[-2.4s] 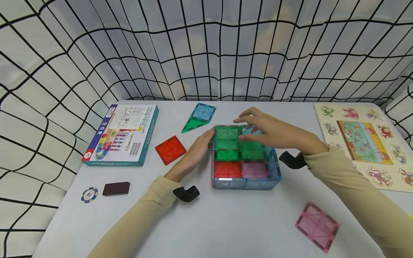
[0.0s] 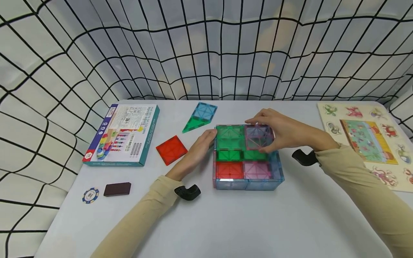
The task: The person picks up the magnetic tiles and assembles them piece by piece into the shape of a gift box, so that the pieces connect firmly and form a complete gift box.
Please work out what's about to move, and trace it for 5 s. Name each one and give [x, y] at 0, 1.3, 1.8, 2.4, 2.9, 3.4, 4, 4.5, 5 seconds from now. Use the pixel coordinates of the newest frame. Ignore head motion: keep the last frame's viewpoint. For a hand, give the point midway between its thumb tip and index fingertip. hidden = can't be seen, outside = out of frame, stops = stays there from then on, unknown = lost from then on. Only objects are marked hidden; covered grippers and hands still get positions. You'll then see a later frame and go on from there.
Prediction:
left hand: [209, 131] [238, 138] stops
right hand: [245, 137] [255, 138] [255, 138] [256, 135] [256, 136] [258, 130] [262, 138] stops

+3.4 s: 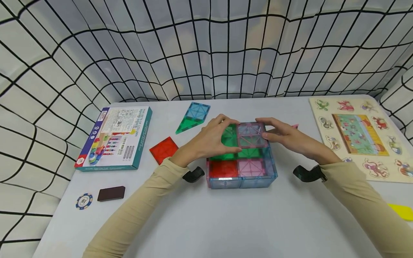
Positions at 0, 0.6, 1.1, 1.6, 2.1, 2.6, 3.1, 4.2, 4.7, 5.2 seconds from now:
left hand: [232, 137] [232, 137] [232, 137] [232, 137] [232, 137] [231, 137] [193, 114] [190, 118] [182, 117] [181, 109]
right hand: [250, 128] [254, 136] [257, 135] [254, 134] [253, 129] [253, 127] [251, 125] [246, 135] [245, 135] [247, 130]

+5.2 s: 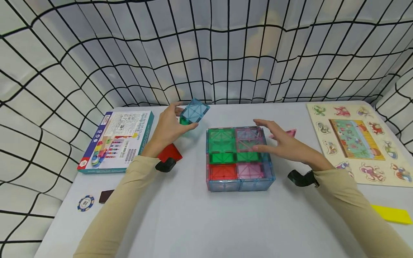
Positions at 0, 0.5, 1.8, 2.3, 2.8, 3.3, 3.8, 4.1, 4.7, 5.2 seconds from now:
light blue square magnetic tile: [195, 111] [209, 106] [235, 145] [230, 155] [229, 160] [224, 162] stops
green triangular magnetic tile: [185, 120] [191, 119] [201, 158] stops
left hand: [182, 113] [193, 113] [203, 151] [209, 154] [195, 137] [201, 139] [201, 143] [201, 143] [209, 153] [209, 154]
right hand: [246, 134] [219, 110] [225, 131] [223, 154] [221, 162] [216, 166] [245, 145] [258, 143] [227, 174] [231, 173]

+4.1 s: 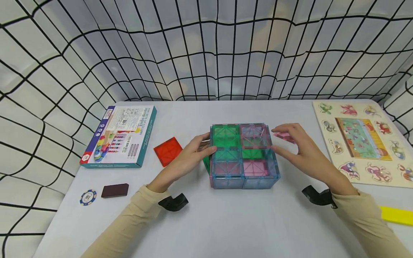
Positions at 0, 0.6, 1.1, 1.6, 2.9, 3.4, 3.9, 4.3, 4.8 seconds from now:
left hand: [205, 140] [213, 150] [213, 151] [216, 153] [201, 153] [202, 156] [202, 156] [202, 164] [205, 169]
right hand: [263, 141] [231, 172] [235, 171] [237, 173] [235, 159] [232, 155] stops

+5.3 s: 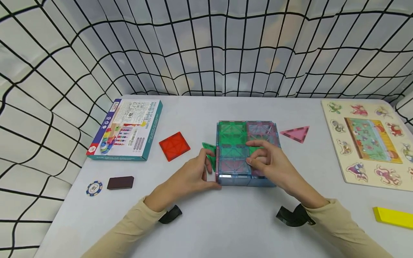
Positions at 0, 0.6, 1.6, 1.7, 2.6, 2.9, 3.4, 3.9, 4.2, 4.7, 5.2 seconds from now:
left hand: [210, 171] [208, 171] [203, 165] [202, 165] [206, 167] [210, 174] [212, 166] [220, 170] [221, 172] [223, 171] [224, 172]

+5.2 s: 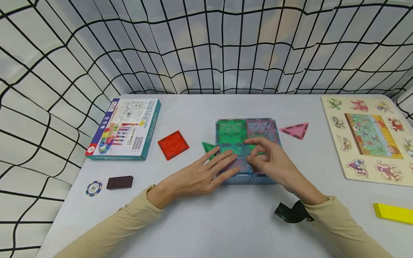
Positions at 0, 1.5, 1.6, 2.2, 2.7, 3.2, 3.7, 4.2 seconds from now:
red square magnetic tile: [174, 145] [174, 145] [174, 145] [176, 143] [217, 137] [274, 158] [266, 158] [267, 159]
left hand: [222, 170] [219, 177] [207, 158] [172, 141] [214, 135] [269, 157] [238, 142] [248, 173]
right hand: [238, 149] [255, 141] [265, 138] [283, 139] [276, 143] [274, 150] [268, 153] [269, 149]

